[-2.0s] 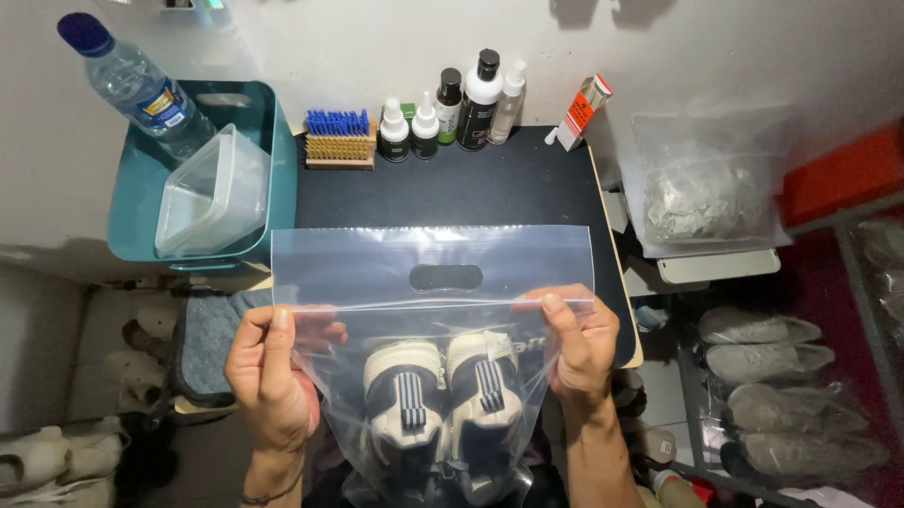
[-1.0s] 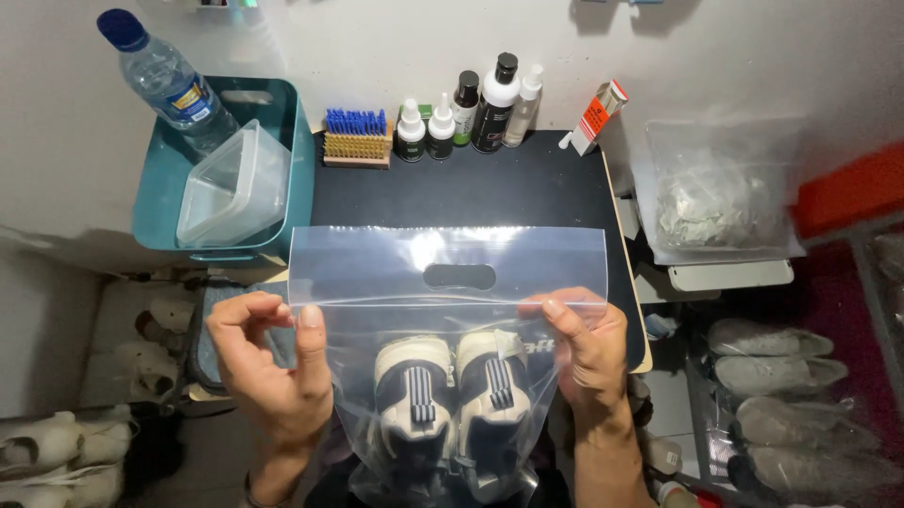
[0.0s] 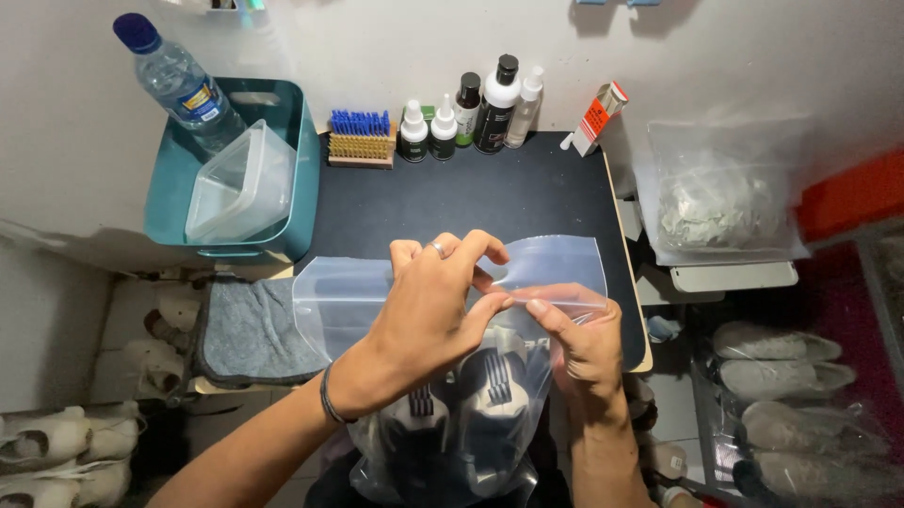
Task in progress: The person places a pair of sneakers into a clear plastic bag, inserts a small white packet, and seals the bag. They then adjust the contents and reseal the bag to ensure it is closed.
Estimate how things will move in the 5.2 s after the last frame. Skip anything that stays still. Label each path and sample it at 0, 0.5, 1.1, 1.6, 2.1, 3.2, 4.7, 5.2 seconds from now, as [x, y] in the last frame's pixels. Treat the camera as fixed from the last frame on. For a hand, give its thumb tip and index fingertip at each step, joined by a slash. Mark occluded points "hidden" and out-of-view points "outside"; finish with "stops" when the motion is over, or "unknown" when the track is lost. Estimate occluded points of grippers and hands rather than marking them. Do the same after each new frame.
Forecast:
clear plastic zip bag with sneakers: [452, 368] [450, 366] [447, 365] [448, 364] [450, 361] [447, 364] [432, 356] [430, 354]
left hand: [502, 301]/[507, 265] [503, 302]/[502, 265] [504, 300]/[507, 269] [503, 299]/[504, 250] [503, 297]/[504, 251] [465, 298]/[471, 258] [286, 293]/[308, 300] [299, 292]/[322, 295]
right hand: [517, 297]/[520, 292] [515, 302]/[526, 295] [513, 302]/[541, 287] [510, 302]/[539, 279] [539, 302]/[582, 286] [598, 299]/[633, 296] [586, 304]/[568, 290] [572, 303]/[553, 301]

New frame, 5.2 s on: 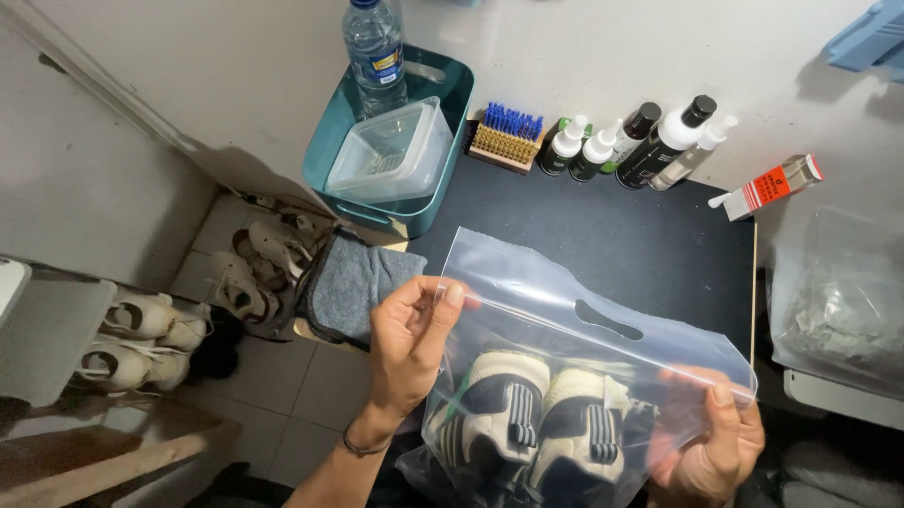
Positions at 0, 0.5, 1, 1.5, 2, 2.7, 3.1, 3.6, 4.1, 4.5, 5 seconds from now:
clear plastic zip bag with sneakers: [555, 392] [557, 394] [554, 404] [555, 405] stops
left hand: [459, 292]/[471, 298] [459, 291]/[479, 301] [469, 296]/[488, 312] [485, 306]/[497, 317] [510, 321]/[515, 321] [520, 331]/[527, 329] [525, 325]/[529, 333] [532, 328]/[523, 323] [530, 326]/[523, 318] [530, 326]/[526, 321] [535, 333]/[526, 319]
right hand: [716, 390]/[691, 379] [714, 392]/[692, 381] [714, 393]/[697, 390] [715, 393]/[701, 393] [772, 400]/[798, 393] [544, 336]/[559, 339] [545, 337]/[565, 351] [542, 339]/[569, 308] [531, 333]/[548, 337] [534, 335]/[549, 340] [545, 339]/[561, 344]

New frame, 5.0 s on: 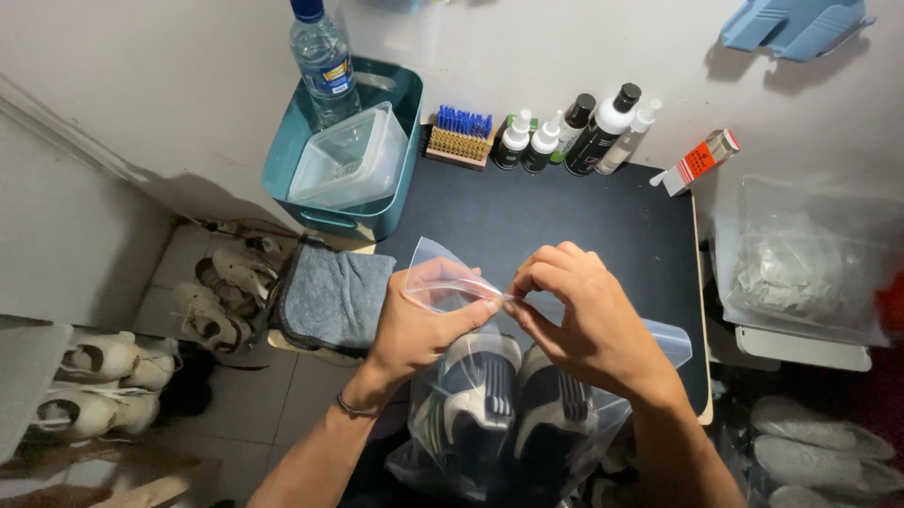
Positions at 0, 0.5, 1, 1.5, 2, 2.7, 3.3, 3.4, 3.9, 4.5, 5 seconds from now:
clear plastic zip bag with sneakers: [520, 373] [522, 373] [525, 373] [527, 372] [529, 371] [535, 374] [538, 372] [537, 373] [535, 379] [536, 380] [543, 381]
left hand: [497, 304]/[487, 292] [494, 303]/[487, 296] [492, 300]/[487, 297] [494, 300]/[490, 296] [493, 302]/[488, 299] [470, 291]/[455, 279] [460, 288]/[452, 281] [457, 286]/[449, 279] [467, 278]/[467, 280] [439, 265]/[467, 276] [441, 270]/[460, 261]
right hand: [504, 307]/[520, 309] [532, 312]/[545, 319] [549, 320]/[560, 327] [549, 318]/[558, 327] [559, 318]/[568, 327] [592, 322]/[596, 325] [614, 330]/[633, 262] [627, 328]/[715, 241] [624, 324]/[675, 261] [647, 330]/[701, 277] [671, 331]/[711, 284]

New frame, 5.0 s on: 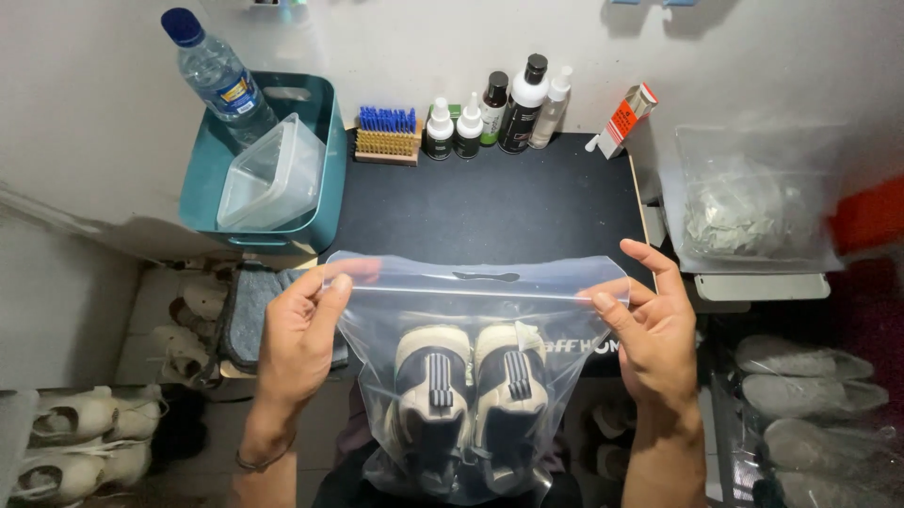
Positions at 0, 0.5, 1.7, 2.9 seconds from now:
left hand: [345, 276]/[369, 263] [518, 300]/[512, 271] [538, 302]/[552, 251] [477, 303]/[503, 253]
right hand: [597, 296]/[630, 243] [596, 295]/[636, 249] [554, 308]/[624, 229] [594, 309]/[656, 258]

